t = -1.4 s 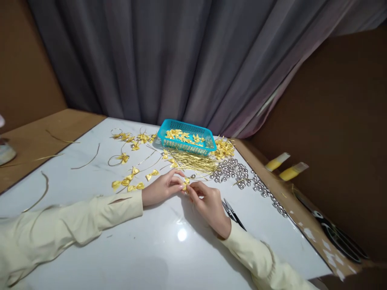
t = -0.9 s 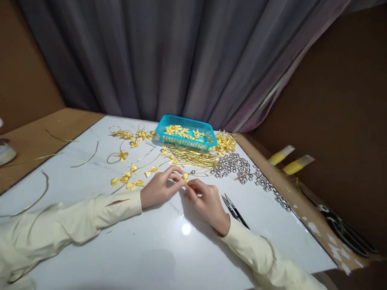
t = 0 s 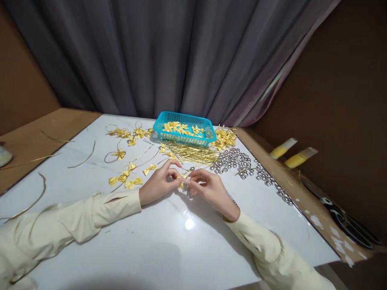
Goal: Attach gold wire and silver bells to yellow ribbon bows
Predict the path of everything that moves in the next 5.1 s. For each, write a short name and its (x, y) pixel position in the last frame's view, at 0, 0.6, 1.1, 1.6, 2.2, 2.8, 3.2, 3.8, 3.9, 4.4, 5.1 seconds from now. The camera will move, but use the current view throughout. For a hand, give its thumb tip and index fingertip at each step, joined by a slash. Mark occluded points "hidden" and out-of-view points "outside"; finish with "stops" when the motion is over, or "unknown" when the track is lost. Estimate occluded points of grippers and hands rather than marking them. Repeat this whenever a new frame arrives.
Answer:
yellow ribbon bow with gold loop: (183, 182) (186, 196) (189, 193) (188, 194) (187, 191) (185, 185) (187, 193) (186, 189) (184, 193) (186, 185) (185, 178)
left hand: (184, 179)/(182, 169) (188, 190)/(187, 177) (188, 187)/(188, 177) (187, 185)/(189, 175) (186, 190)/(189, 175) (185, 186)/(185, 173) (185, 195)/(189, 184) (184, 190)/(185, 177) (183, 193)/(188, 182) (185, 186)/(182, 172) (185, 179)/(186, 169)
right hand: (185, 181)/(188, 179) (185, 185)/(187, 188) (186, 182)/(193, 185) (186, 185)/(192, 188) (187, 182)/(192, 183) (192, 188)/(196, 186) (191, 180)/(196, 189) (189, 197)/(197, 205) (187, 193)/(195, 201) (196, 185)/(201, 193) (192, 192)/(191, 192)

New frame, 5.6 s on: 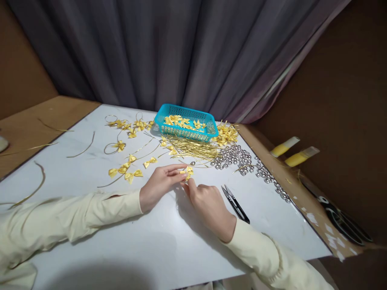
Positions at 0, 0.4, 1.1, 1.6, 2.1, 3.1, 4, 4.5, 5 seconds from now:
yellow ribbon bow with gold loop: (188, 172) (188, 171) (187, 165) (188, 165) (192, 167) (191, 164) (190, 167) (188, 164) (192, 183)
left hand: (189, 175)/(189, 166) (190, 174)/(190, 164) (189, 167)/(186, 156) (190, 167)/(185, 156) (190, 170)/(189, 159) (191, 168)/(191, 158) (191, 165)/(188, 156) (191, 165)/(186, 152) (193, 183)/(196, 160)
right hand: (186, 187)/(189, 189) (188, 190)/(186, 189) (191, 177)/(191, 188) (211, 164)/(206, 177) (199, 167)/(200, 175) (190, 172)/(182, 178) (187, 175)/(179, 179) (185, 182)/(179, 184) (198, 172)/(202, 182)

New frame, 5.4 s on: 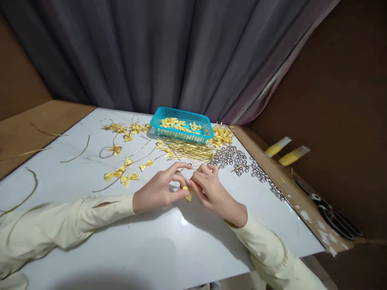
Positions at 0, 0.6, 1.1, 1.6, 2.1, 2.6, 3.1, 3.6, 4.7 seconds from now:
yellow ribbon bow with gold loop: (187, 192) (190, 190) (190, 193) (189, 193) (188, 195) (192, 201) (193, 201) (192, 201) (182, 203)
gold wire strand: hidden hidden hidden hidden (200, 177) (205, 176) hidden hidden (238, 181)
left hand: (189, 191)/(192, 169) (192, 192)/(192, 171) (192, 193)/(189, 177) (192, 194)/(189, 175) (191, 196)/(188, 178) (192, 202)/(190, 183) (194, 202)/(195, 197) (192, 198)/(193, 199) (184, 207)/(186, 192)
right hand: (189, 181)/(194, 192) (191, 174)/(198, 192) (191, 176)/(198, 192) (192, 174)/(199, 189) (205, 163)/(210, 179) (216, 160)/(215, 174) (214, 163)/(220, 181) (211, 166)/(217, 184) (299, 139)/(319, 158)

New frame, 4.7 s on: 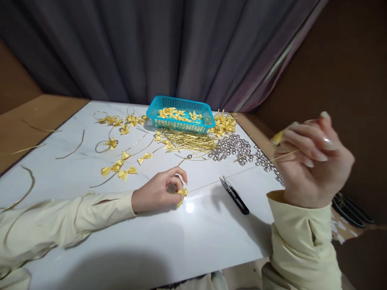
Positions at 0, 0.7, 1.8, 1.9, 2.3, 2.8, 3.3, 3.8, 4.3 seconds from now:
yellow ribbon bow with gold loop: (181, 196) (182, 197) (183, 198) (184, 199) (189, 206) (185, 207) (184, 199) (185, 196) (185, 193)
black thread snips: (235, 196) (235, 196) (235, 196) (235, 196) (235, 196) (235, 196) (232, 193) (224, 196) (233, 202)
gold wire strand: (242, 172) (229, 184) hidden hidden (196, 186) (192, 185) (186, 177) stops
left hand: (183, 200)/(185, 184) (183, 201)/(185, 186) (184, 206)/(186, 194) (186, 203)/(186, 193) (189, 202)/(196, 197) (192, 198)/(192, 203) (192, 189)/(191, 195) (193, 184)/(186, 187) (192, 182)/(185, 185)
right hand: (316, 120)/(342, 142) (244, 176)/(245, 153) (194, 206)/(208, 211) (197, 195)/(202, 204) (204, 176)/(198, 185) (200, 175)/(195, 181) (233, 197)/(234, 196) (229, 193)/(221, 192) (230, 200)/(224, 192)

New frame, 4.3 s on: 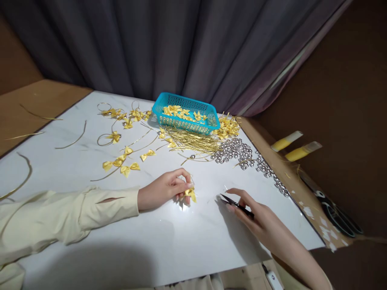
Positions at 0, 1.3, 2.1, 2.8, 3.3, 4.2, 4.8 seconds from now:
yellow ribbon bow with gold loop: (190, 194) (190, 196) (189, 197) (197, 182) (197, 181) (169, 169) (169, 169)
black thread snips: (236, 206) (209, 204) (205, 202) (209, 199) (206, 198) (234, 190) hidden
gold wire strand: (191, 179) hidden hidden hidden hidden (179, 154) (199, 74)
left hand: (198, 184)/(189, 186) (198, 187)/(191, 190) (198, 189)/(192, 192) (199, 193)/(191, 194) (199, 192)/(191, 193) (177, 163)/(170, 167) (197, 38)/(189, 52)
right hand: (233, 203)/(226, 195) (202, 201)/(207, 209) (199, 196)/(200, 206) (205, 197)/(204, 188) (206, 198)/(202, 188) (232, 189)/(234, 193) (192, 184)/(187, 175)

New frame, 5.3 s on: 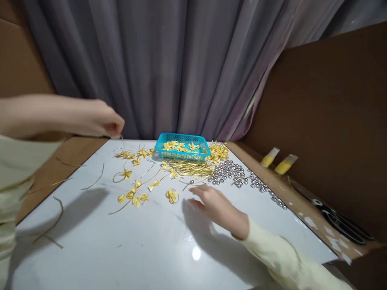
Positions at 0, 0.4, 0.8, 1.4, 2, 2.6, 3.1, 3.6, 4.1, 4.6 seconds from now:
yellow ribbon bow with gold loop: (172, 196) (169, 201) (175, 185) (169, 177) (168, 181) (169, 176) (165, 176) (167, 178) (210, 159) (218, 149)
gold wire strand: (136, 152) (101, 169) hidden hidden hidden hidden hidden hidden hidden hidden
right hand: (197, 198)/(192, 196) (177, 193)/(171, 195) (178, 179)/(174, 182) (182, 182)/(178, 183) (182, 178)/(180, 178) (181, 173)/(181, 172) (180, 171)/(183, 171) (179, 173)/(181, 169) (205, 156)/(203, 151) (218, 132)/(218, 134)

